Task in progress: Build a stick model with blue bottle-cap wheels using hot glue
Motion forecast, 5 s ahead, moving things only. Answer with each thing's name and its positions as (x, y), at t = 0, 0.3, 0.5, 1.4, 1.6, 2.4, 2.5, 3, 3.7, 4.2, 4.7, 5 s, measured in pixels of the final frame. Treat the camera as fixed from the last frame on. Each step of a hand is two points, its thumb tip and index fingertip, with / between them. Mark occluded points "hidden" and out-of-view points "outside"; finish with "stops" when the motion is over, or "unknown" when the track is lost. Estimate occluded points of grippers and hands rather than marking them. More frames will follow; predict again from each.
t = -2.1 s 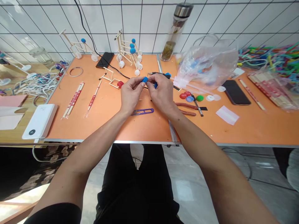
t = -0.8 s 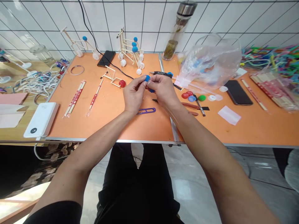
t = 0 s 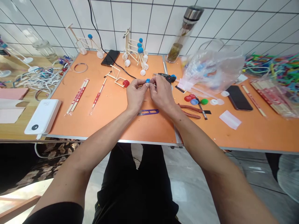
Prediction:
stick axle with two blue bottle-cap wheels: (149, 82) (150, 82) (151, 82) (155, 83) (154, 82) (155, 83) (153, 82) (154, 83) (154, 85) (155, 86) stops
left hand: (150, 83)/(147, 82) (151, 81)/(150, 80) (151, 81)/(151, 80) (157, 81)/(152, 77) (158, 82)/(154, 78) (152, 85)/(155, 80) (151, 84)/(155, 79) (151, 84)/(153, 80) (151, 85)/(155, 82) (151, 82)/(153, 82) (154, 84)/(155, 82) (154, 86)/(156, 84)
right hand: (149, 84)/(150, 85) (150, 83)/(150, 85) (149, 81)/(153, 85) (152, 82)/(154, 85) (152, 83)/(156, 85) (149, 81)/(155, 86) (151, 82)/(155, 86) (148, 81)/(154, 86) (144, 85)/(154, 87) (148, 84)/(157, 88) stops

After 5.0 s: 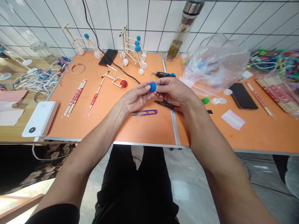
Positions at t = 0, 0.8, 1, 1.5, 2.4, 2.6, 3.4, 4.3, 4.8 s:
stick axle with two blue bottle-cap wheels: (153, 87) (153, 83) (151, 81) (151, 82) (149, 84) (149, 84) (151, 81) (146, 90) (146, 90)
left hand: (151, 86)/(153, 83) (145, 83)/(151, 78) (142, 82)/(148, 74) (142, 80)/(149, 78) (140, 85)/(145, 81) (141, 85)/(145, 81) (141, 75)/(146, 78) (146, 99)/(146, 90) (151, 88)/(147, 87)
right hand: (145, 88)/(156, 88) (155, 73)/(155, 80) (157, 75)/(155, 77) (154, 84)/(153, 78) (152, 84)/(149, 79) (152, 84)/(149, 79) (154, 82)/(151, 76) (148, 92)/(144, 89) (147, 90)/(146, 92)

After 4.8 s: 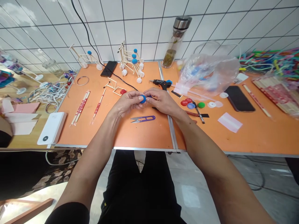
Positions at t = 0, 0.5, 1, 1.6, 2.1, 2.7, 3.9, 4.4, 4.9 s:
left hand: (146, 98)/(144, 96) (144, 97)/(147, 95) (145, 97)/(145, 95) (146, 97)/(146, 94) (143, 94)/(146, 94) (144, 96)/(146, 94) (135, 104)/(139, 94) (140, 106)/(140, 101) (143, 102)/(140, 96)
right hand: (144, 99)/(143, 101) (146, 98)/(145, 99) (144, 96)/(145, 99) (147, 97)/(145, 98) (146, 97)/(146, 99) (149, 98)/(146, 100) (155, 97)/(149, 94) (151, 103)/(145, 98) (146, 101)/(144, 93)

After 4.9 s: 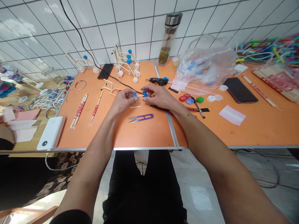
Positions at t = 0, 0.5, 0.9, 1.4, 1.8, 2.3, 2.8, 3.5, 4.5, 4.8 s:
stick axle with two blue bottle-cap wheels: (140, 95) (141, 95) (141, 97) (141, 96) (140, 92) (137, 90) (142, 88) (143, 79) stops
right hand: (143, 99)/(140, 91) (142, 99)/(140, 96) (144, 102)/(140, 98) (144, 100)/(140, 95) (145, 96)/(142, 89) (144, 90)/(144, 86) (141, 87)/(143, 87) (145, 79)/(145, 78) (145, 77)/(144, 76) (145, 77)/(143, 76)

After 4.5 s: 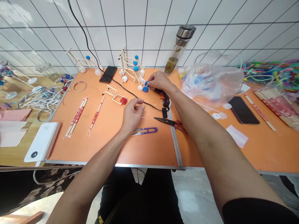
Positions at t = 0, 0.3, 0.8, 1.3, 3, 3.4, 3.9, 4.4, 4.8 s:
stick axle with two blue bottle-cap wheels: (146, 86) (146, 86) (146, 87) (147, 87) (148, 111) (148, 111) (148, 111) (145, 110) (141, 110)
left hand: (143, 106)/(144, 103) (143, 106)/(144, 104) (142, 106)/(144, 103) (143, 106)/(144, 103) (103, 89)/(102, 89) (110, 95)/(111, 92) (112, 98)/(112, 97) (114, 93)/(111, 95) (115, 92)/(114, 93)
right hand: (150, 85)/(148, 84) (149, 85)/(148, 84) (149, 85)/(148, 84) (150, 85)/(149, 84) (153, 107)/(150, 106) (153, 106)/(151, 104) (153, 106)/(151, 104) (151, 106)/(147, 103) (146, 105)/(144, 103)

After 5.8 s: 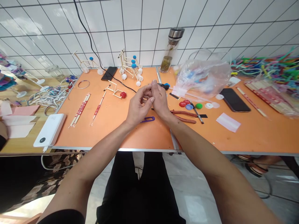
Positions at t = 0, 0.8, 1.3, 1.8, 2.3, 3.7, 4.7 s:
stick axle with two blue bottle-cap wheels: (140, 102) (139, 103) (139, 99) (144, 93) (139, 90) (142, 89) (143, 90)
left hand: (156, 98)/(155, 93) (130, 89)/(132, 90) (134, 89)/(134, 92) (143, 92)/(143, 91) (132, 88)/(136, 87) (134, 85)/(139, 87) (134, 88)/(138, 85)
right hand: (157, 75)/(147, 92) (145, 99)/(138, 98) (146, 97)/(142, 96) (148, 95)/(144, 94) (150, 85)/(148, 83) (147, 86)/(143, 85) (147, 87)/(144, 89)

